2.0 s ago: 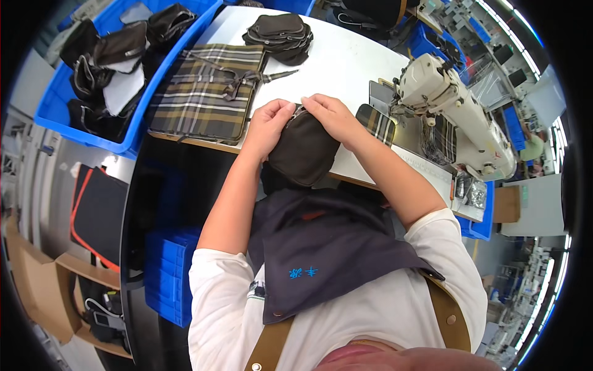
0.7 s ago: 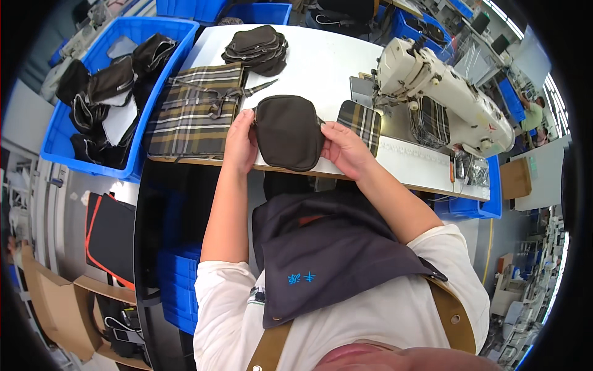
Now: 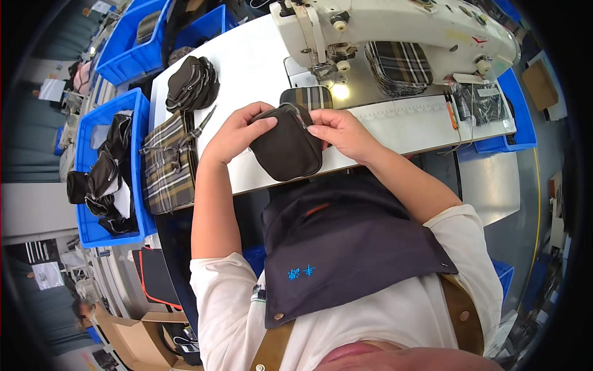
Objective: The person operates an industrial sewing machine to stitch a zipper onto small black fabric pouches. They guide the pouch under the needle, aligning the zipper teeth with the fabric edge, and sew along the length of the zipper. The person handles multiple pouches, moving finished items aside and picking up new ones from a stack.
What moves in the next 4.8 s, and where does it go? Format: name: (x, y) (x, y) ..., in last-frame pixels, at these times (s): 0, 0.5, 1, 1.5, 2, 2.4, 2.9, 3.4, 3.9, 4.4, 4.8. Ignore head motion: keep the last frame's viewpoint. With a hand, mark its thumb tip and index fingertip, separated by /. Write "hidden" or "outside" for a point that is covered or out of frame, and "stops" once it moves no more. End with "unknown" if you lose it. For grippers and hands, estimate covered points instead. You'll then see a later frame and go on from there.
black zippered fabric pouch: (285, 143) (304, 156) (318, 174) (306, 159) (304, 145) (302, 127) (287, 129) stops
left hand: (274, 118)/(276, 119) (297, 130)/(294, 130) (309, 148)/(312, 152) (297, 131)/(301, 135) (281, 109)/(290, 118) (285, 91)/(290, 95) (288, 93)/(290, 98) (293, 100)/(293, 100) (297, 98)/(294, 94) (291, 103)/(290, 100) (295, 96)/(291, 96)
right hand: (309, 129)/(297, 124) (316, 142)/(305, 142) (323, 149)/(313, 146) (316, 146)/(313, 151) (319, 123)/(310, 124) (328, 114)/(321, 112) (322, 136)/(309, 115) (329, 130)/(318, 119) (325, 131)/(312, 122) stops

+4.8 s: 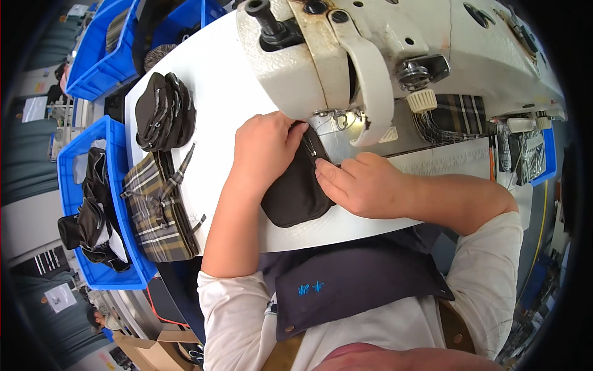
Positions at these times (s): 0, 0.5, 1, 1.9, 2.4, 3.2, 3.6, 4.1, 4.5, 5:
black zippered fabric pouch: (296, 178) (292, 179) (295, 180) (295, 184) (296, 187) (298, 183) (296, 161) (298, 153) (302, 146) (294, 124)
left hand: (299, 129)/(293, 126) (300, 128)/(295, 127) (299, 136)/(297, 130) (304, 128)/(295, 117) (300, 130)/(292, 118) (301, 127)/(292, 121) (308, 103)/(306, 91) (302, 95)/(308, 81) (322, 176)/(324, 138) (316, 151)/(318, 128)
right hand: (341, 185)/(326, 174) (341, 189)/(328, 177) (340, 182)/(330, 171) (343, 192)/(332, 180) (346, 194)/(336, 181) (346, 192)/(340, 178) (353, 168)/(342, 153) (353, 162)/(340, 143) (340, 160)/(341, 152) (330, 148)/(337, 140)

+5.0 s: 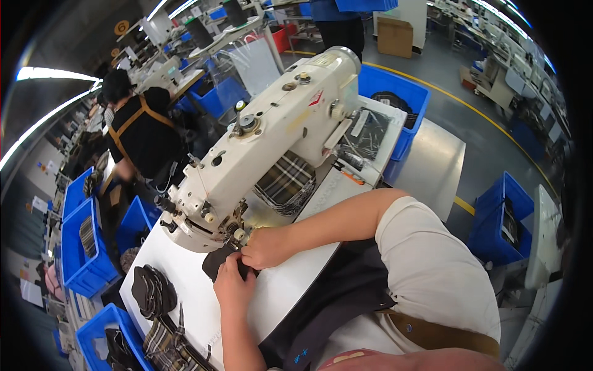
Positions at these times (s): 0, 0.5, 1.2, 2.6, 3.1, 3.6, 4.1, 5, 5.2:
black zippered fabric pouch: (225, 262) (229, 257) (236, 267) (226, 268) (226, 266) (223, 265) (222, 265) (213, 251) (213, 250)
left hand: (248, 270)/(239, 257) (243, 260)/(239, 259) (253, 280)/(247, 260) (255, 277)/(249, 255) (255, 273)/(248, 251) (252, 268)/(246, 254) (252, 265)/(247, 255) (237, 257)/(235, 256) (235, 253)/(234, 251)
right hand: (255, 264)/(256, 256) (263, 261)/(260, 256) (277, 268)/(268, 262) (273, 264)/(267, 261) (275, 264)/(265, 260) (272, 260)/(261, 257) (272, 260)/(263, 258) (261, 249)/(255, 244) (253, 247)/(250, 243)

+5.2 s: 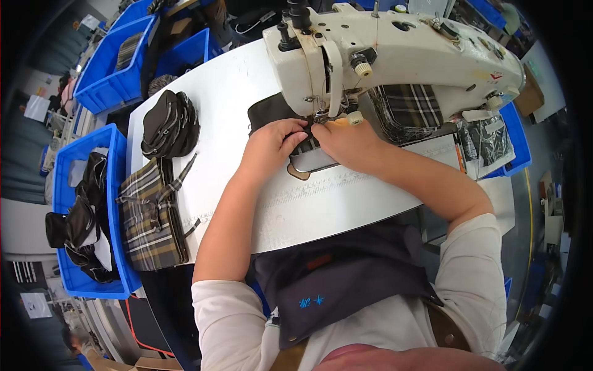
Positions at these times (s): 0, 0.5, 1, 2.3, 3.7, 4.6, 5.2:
black zippered fabric pouch: (278, 115) (279, 118) (276, 123) (277, 122) (274, 130) stops
right hand: (324, 141)/(326, 135) (322, 138)/(324, 134) (317, 142)/(321, 139) (330, 153)/(322, 143) (335, 158)/(322, 145) (332, 159)/(315, 145) (332, 159)/(312, 144)

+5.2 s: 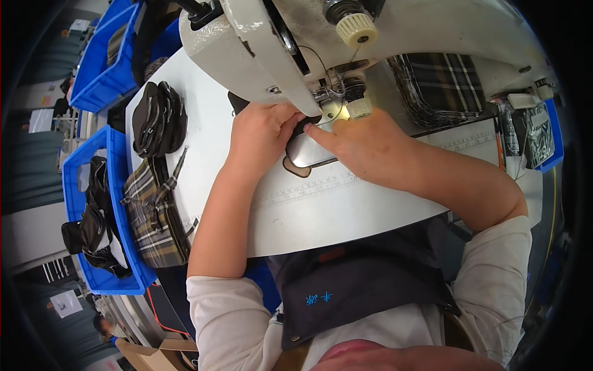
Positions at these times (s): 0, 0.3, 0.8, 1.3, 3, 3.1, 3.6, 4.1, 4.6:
black zippered fabric pouch: (269, 111) (262, 108) (262, 107) (268, 115) (266, 133) (267, 132) (270, 136) (272, 136) (275, 134)
left hand: (296, 115)/(304, 105) (299, 116)/(302, 107) (301, 112)/(299, 105) (305, 138)/(296, 114) (310, 143)/(313, 121) (314, 152)/(312, 121) (322, 165)/(322, 122) (327, 158)/(321, 119) (320, 160)/(323, 128)

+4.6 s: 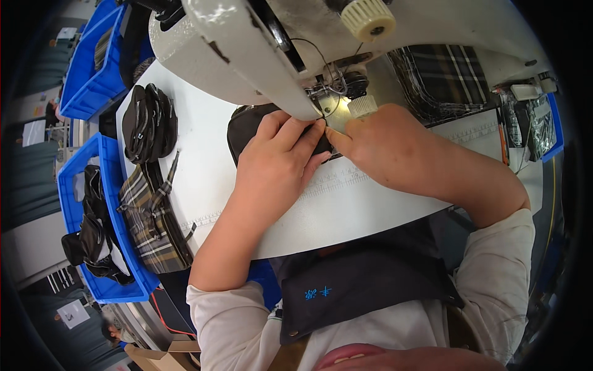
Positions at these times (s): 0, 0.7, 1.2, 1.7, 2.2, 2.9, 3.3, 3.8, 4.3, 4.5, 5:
black zippered fabric pouch: (269, 132) (270, 133) (264, 124) (263, 117) (264, 111) (261, 113) (261, 111) (260, 114) (261, 113) (262, 112) (262, 117)
left hand: (318, 157)/(320, 123) (297, 160)/(320, 126) (298, 144)/(316, 111) (313, 123)/(295, 118) (308, 122)/(308, 100) (307, 120)/(308, 102) (312, 120)/(314, 101) (306, 120)/(311, 106) (304, 122)/(308, 106) (307, 121)/(313, 107) (303, 126)/(310, 115)
right hand: (362, 150)/(341, 134) (358, 157)/(349, 147) (359, 145)/(333, 130) (343, 124)/(338, 118) (334, 112)/(337, 106) (332, 116)/(339, 115) (334, 117)/(336, 116) (330, 120)/(335, 117) (327, 118)/(325, 113) (329, 121)/(324, 118) (337, 149)/(328, 134)

